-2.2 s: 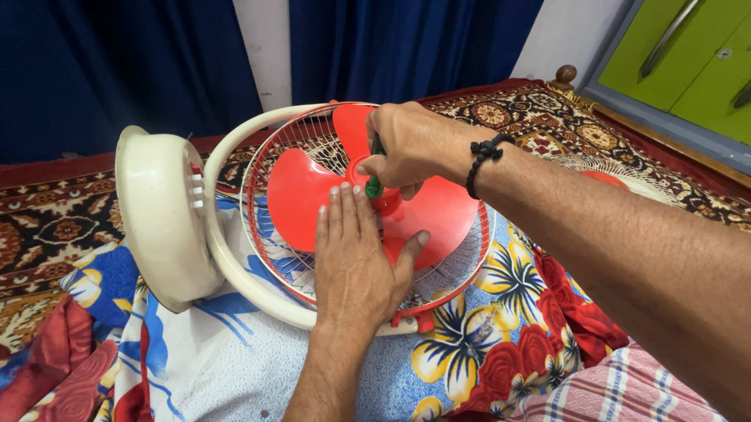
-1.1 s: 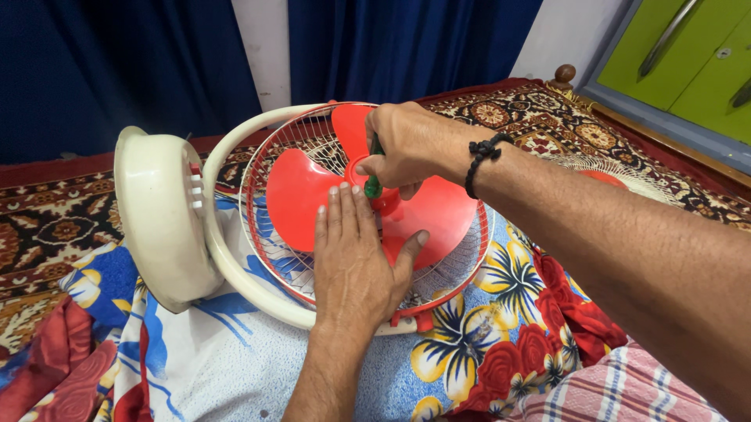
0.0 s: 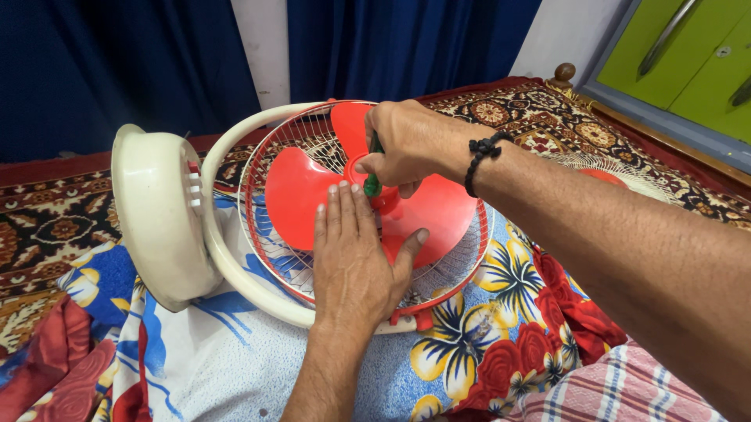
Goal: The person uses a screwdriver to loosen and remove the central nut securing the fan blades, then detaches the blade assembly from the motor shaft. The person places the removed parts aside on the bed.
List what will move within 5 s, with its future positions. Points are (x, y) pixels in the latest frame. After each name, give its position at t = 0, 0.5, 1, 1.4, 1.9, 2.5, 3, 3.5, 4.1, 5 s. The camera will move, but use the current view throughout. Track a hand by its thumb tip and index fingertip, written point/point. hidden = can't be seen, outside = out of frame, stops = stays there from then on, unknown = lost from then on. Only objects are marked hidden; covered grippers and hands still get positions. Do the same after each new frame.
left hand: (423, 234)/(352, 187) (424, 235)/(352, 188) (424, 231)/(348, 182) (413, 212)/(322, 145) (411, 220)/(323, 146) (425, 231)/(329, 153) (280, 167)/(315, 146) (296, 172)/(317, 152) (312, 164)/(360, 157) (343, 166)/(365, 167)
right hand: (362, 170)/(384, 156) (361, 169)/(384, 158) (369, 176)/(390, 164) (372, 183)/(389, 164) (371, 179)/(389, 167) stops

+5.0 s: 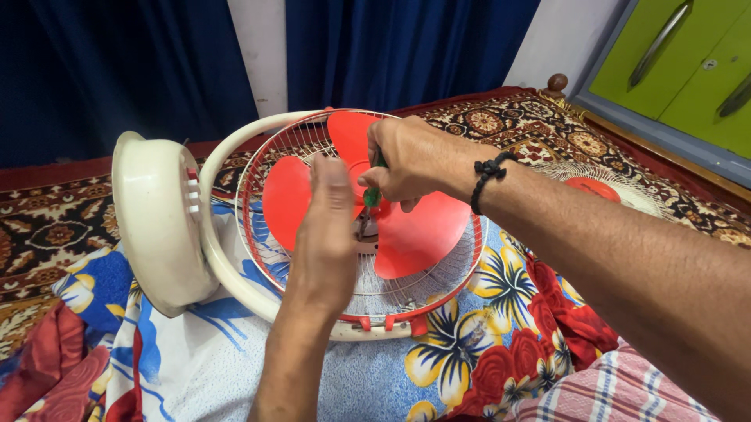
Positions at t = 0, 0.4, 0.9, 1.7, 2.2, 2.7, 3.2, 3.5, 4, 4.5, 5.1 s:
left hand: (339, 170)/(361, 171) (426, 209)/(337, 142) (418, 202)/(319, 139) (298, 271)/(257, 280) (165, 202)/(308, 151) (157, 205)/(296, 150) (163, 205)/(301, 151) (162, 205)/(300, 152) (189, 173)/(266, 209) (271, 177)/(297, 172) unknown

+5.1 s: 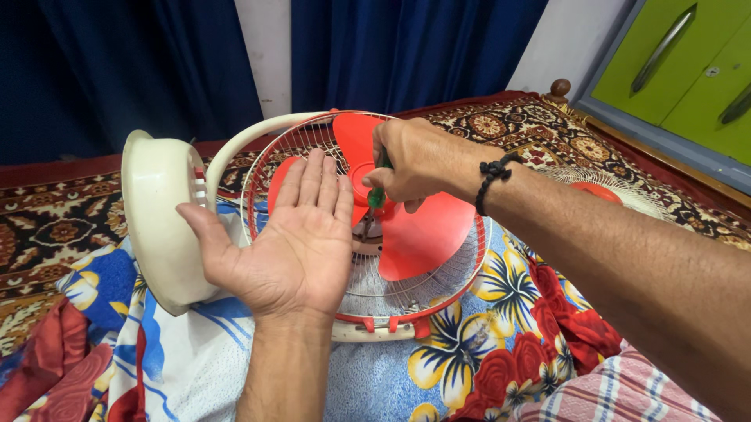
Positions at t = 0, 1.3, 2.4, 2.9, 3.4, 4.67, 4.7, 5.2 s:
green-handled screwdriver: (377, 197) (378, 193) (377, 195) (383, 191) (378, 193) (384, 191) (384, 194) (392, 201)
right hand: (370, 182)/(389, 170) (372, 181)/(393, 162) (369, 186)/(390, 168) (380, 181)/(401, 166) (368, 182)/(386, 164) (386, 183)/(389, 166) stops

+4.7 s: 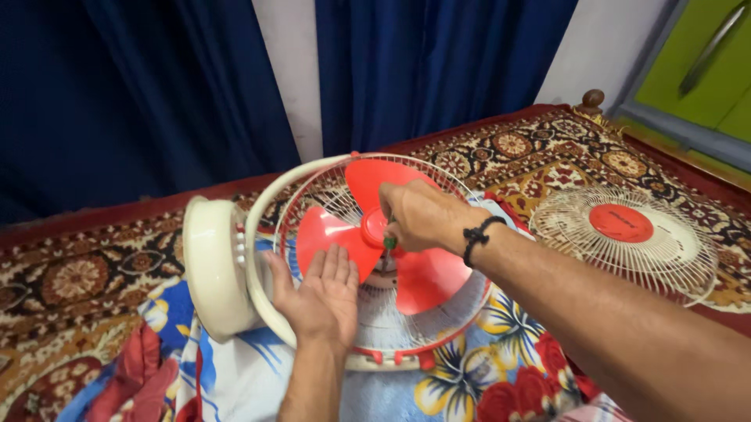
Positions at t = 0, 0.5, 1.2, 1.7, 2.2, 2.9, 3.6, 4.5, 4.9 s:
left hand: (263, 256)/(327, 248) (272, 247)/(326, 242) (274, 243)/(325, 241) (273, 245)/(325, 242) (263, 251)/(326, 239) (207, 264)/(304, 199) (188, 276)/(288, 208) (359, 216)/(293, 185) (377, 227)/(316, 176)
right hand: (391, 231)/(392, 212) (388, 237)/(394, 218) (385, 239)/(392, 223) (384, 238)/(392, 223) (387, 235)/(395, 221) (392, 237)/(399, 219) (397, 235)/(400, 213) (380, 237)/(385, 218) (377, 239)/(384, 218)

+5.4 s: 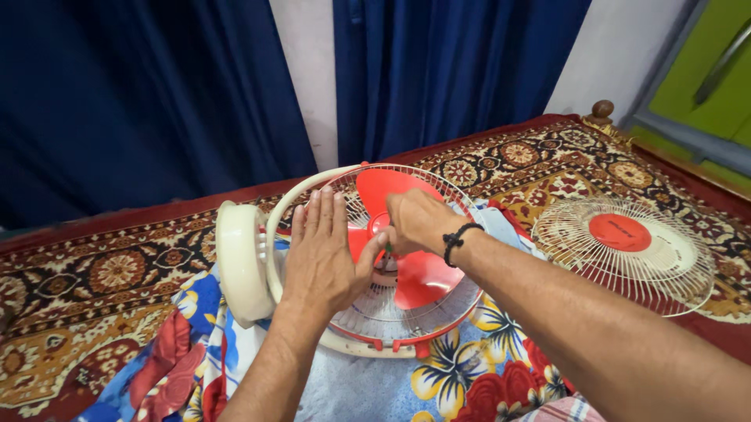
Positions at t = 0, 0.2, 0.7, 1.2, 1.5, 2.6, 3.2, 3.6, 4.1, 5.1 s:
left hand: (381, 236)/(333, 193) (380, 237)/(332, 195) (375, 240)/(328, 202) (370, 248)/(328, 212) (369, 251)/(328, 215) (367, 251)/(329, 219) (372, 254)/(329, 221) (374, 254)/(330, 221) (376, 255)/(331, 221) (379, 261)/(335, 228)

